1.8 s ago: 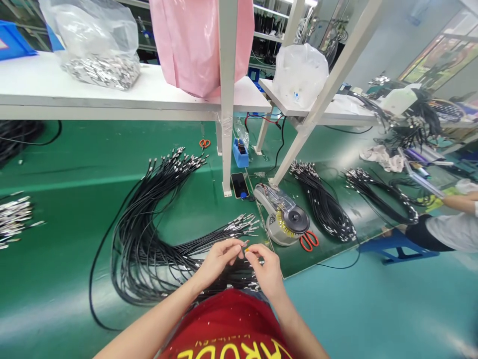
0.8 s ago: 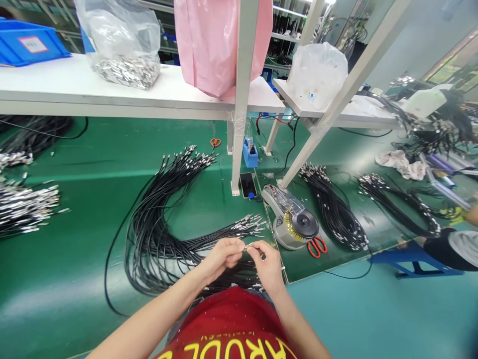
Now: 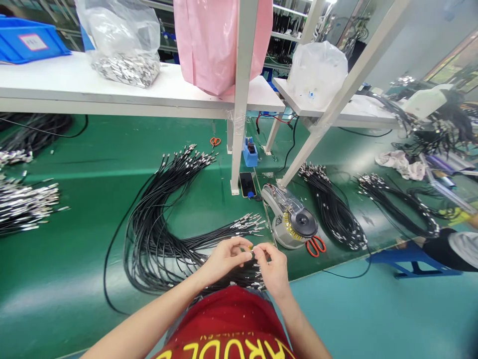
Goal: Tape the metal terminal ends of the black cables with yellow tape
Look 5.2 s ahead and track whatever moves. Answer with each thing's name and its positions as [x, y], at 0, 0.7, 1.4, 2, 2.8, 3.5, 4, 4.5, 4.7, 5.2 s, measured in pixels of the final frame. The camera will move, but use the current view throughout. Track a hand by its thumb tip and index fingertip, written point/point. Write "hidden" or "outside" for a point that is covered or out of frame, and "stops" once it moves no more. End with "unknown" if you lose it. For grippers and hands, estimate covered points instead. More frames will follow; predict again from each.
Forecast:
black cable with metal terminals: [246, 251] [241, 250] [247, 255] [251, 259] [267, 268] hidden hidden hidden hidden hidden
black cable with metal terminals: hidden hidden hidden hidden hidden [250, 231] [266, 236] [251, 242] [247, 239] [245, 236]
piece of yellow tape: hidden hidden hidden hidden hidden hidden [299, 238] [262, 246] [257, 241] [249, 237]
left hand: [252, 253]/[252, 250] [240, 253]/[244, 253] [248, 257]/[240, 274] [254, 259]/[248, 275] [232, 246]/[233, 248] [254, 237]/[251, 232] [270, 239]/[270, 239] [252, 244]/[255, 244] [249, 239]/[250, 243] [246, 234]/[245, 244]
right hand: [258, 247]/[253, 254] [256, 241]/[254, 254] [252, 248]/[252, 260] [255, 253]/[255, 265] [283, 264]/[279, 265] [308, 254]/[302, 255] [301, 240]/[295, 245] [265, 248]/[260, 249] [259, 243]/[255, 246] [250, 239]/[248, 245]

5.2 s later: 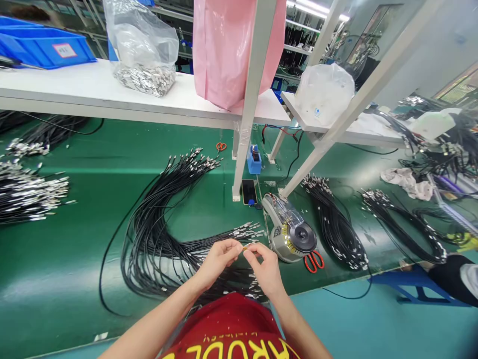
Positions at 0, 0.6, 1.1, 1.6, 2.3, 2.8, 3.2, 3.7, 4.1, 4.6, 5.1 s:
black cable with metal terminals: [242, 247] [243, 252] [246, 255] [252, 259] [242, 266] [242, 266] [251, 274] [252, 278] [249, 264] [261, 272] hidden
piece of yellow tape: [246, 248] [247, 253] [250, 255] [255, 259] [251, 264] [251, 266] [255, 272] [255, 277] hidden hidden hidden
left hand: [244, 246]/[241, 255] [246, 249]/[240, 259] [248, 256]/[246, 257] [243, 271]/[255, 266] [241, 265]/[239, 275] [241, 265]/[239, 278] [252, 271]/[251, 282] [252, 275]/[249, 292] [241, 267]/[239, 279] [244, 252]/[244, 253] [254, 257]/[253, 260]
right hand: [247, 251]/[244, 256] [250, 252]/[246, 255] [255, 254]/[252, 260] [256, 256]/[256, 266] [256, 261]/[252, 271] [256, 261]/[252, 273] [261, 265]/[261, 284] [259, 270]/[256, 288] [268, 259]/[265, 274] [275, 274]/[273, 272] [295, 249]/[287, 251]

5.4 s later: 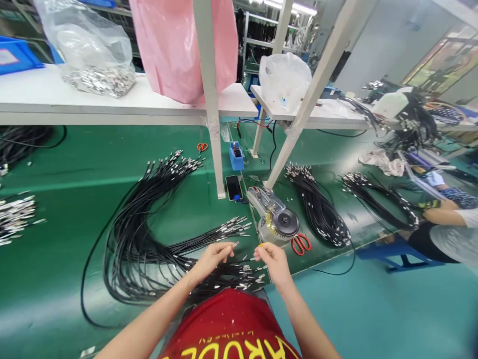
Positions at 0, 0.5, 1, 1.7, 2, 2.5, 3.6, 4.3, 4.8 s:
black cable with metal terminals: [232, 245] [220, 254] [230, 248] [227, 248] [226, 249] [226, 250] [228, 255] [223, 256] [223, 262]
piece of yellow tape: [261, 245] [245, 238] [246, 240] [231, 249] [229, 249] [229, 249] [230, 254] [229, 255] [226, 261]
left hand: [232, 248]/[236, 250] [214, 258]/[217, 251] [228, 250]/[233, 252] [226, 250]/[231, 253] [226, 250]/[231, 254] [225, 251]/[231, 255] [230, 256]/[230, 249] [220, 257]/[221, 267] [223, 261]/[225, 272]
right hand: [259, 244]/[256, 248] [241, 245]/[242, 241] [242, 246]/[240, 245] [230, 249]/[227, 257] [230, 248]/[227, 259] [229, 249]/[226, 259] [235, 250]/[232, 257] [234, 251]/[232, 259] [230, 257]/[229, 265]

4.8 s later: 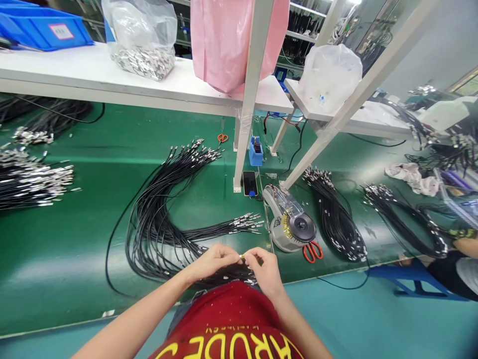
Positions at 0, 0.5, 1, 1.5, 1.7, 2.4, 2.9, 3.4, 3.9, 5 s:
black cable with metal terminals: [240, 258] [244, 260] [251, 267] hidden hidden hidden hidden hidden hidden hidden
piece of yellow tape: hidden hidden hidden [285, 233] [279, 242] [243, 242] [237, 241] stops
left hand: [240, 257]/[240, 267] [245, 258]/[240, 273] [233, 242]/[236, 240] [231, 243]/[235, 242] [229, 240]/[229, 243] [235, 240]/[236, 239] [234, 240]/[233, 247] [233, 238]/[234, 243] [232, 239]/[234, 244] [231, 241]/[230, 245]
right hand: [247, 254]/[245, 262] [247, 254]/[247, 263] [261, 264]/[263, 274] [290, 235]/[285, 237] [280, 240]/[277, 243] [243, 244]/[239, 247] [238, 241]/[235, 247] [236, 241]/[233, 247] [234, 240]/[231, 248] [238, 239]/[233, 235]

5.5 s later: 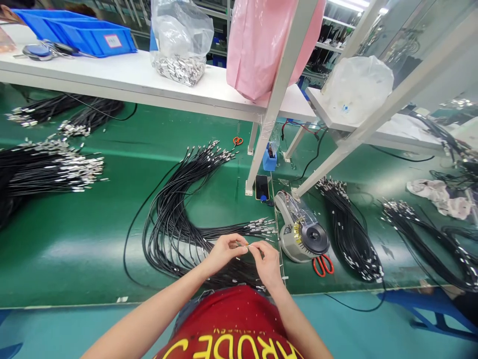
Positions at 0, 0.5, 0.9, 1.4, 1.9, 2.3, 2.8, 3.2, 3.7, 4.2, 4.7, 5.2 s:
black cable with metal terminals: [245, 246] [243, 247] [242, 250] [245, 254] [244, 253] [251, 262] hidden hidden hidden hidden hidden hidden
black cable with metal terminals: hidden hidden hidden hidden hidden hidden [269, 245] [268, 245] [253, 246] [260, 247] [259, 248] [257, 251]
piece of yellow tape: hidden hidden hidden hidden hidden hidden [297, 242] [290, 252] [286, 241] [274, 255] [263, 251] [260, 252]
left hand: [250, 249]/[248, 248] [239, 250]/[243, 247] [243, 251]/[242, 258] [247, 254]/[244, 265] [236, 252]/[234, 257] [230, 248]/[233, 246] [270, 243]/[270, 246] [270, 246]/[269, 250] [248, 254]/[247, 254] [261, 247]/[261, 249] [260, 247]/[260, 254] [260, 249]/[256, 256]
right hand: [252, 246]/[248, 251] [251, 244]/[248, 251] [249, 249]/[249, 256] [253, 251]/[250, 262] [260, 255]/[256, 262] [271, 268]/[269, 274] [298, 246]/[293, 244] [287, 248]/[282, 251] [273, 246]/[278, 244] [273, 255]/[267, 258] [264, 252]/[258, 261] [261, 252]/[256, 262]

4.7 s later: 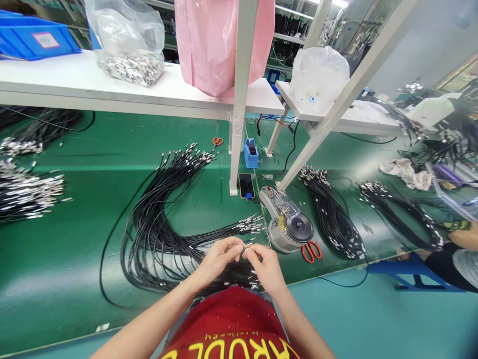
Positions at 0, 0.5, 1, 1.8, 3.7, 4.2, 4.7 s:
black cable with metal terminals: [243, 246] [241, 249] [239, 254] [246, 257] [262, 263] hidden hidden
piece of yellow tape: hidden hidden hidden hidden hidden [280, 224] [274, 246]
left hand: [243, 245]/[245, 251] [242, 247]/[240, 255] [242, 253]/[239, 259] [243, 259]/[249, 260] unknown
right hand: [247, 250]/[242, 259] [244, 250]/[241, 260] [250, 250]/[246, 256] [252, 249]/[252, 263] [273, 261]/[270, 258] [280, 227]/[277, 228] [270, 246]/[267, 246]

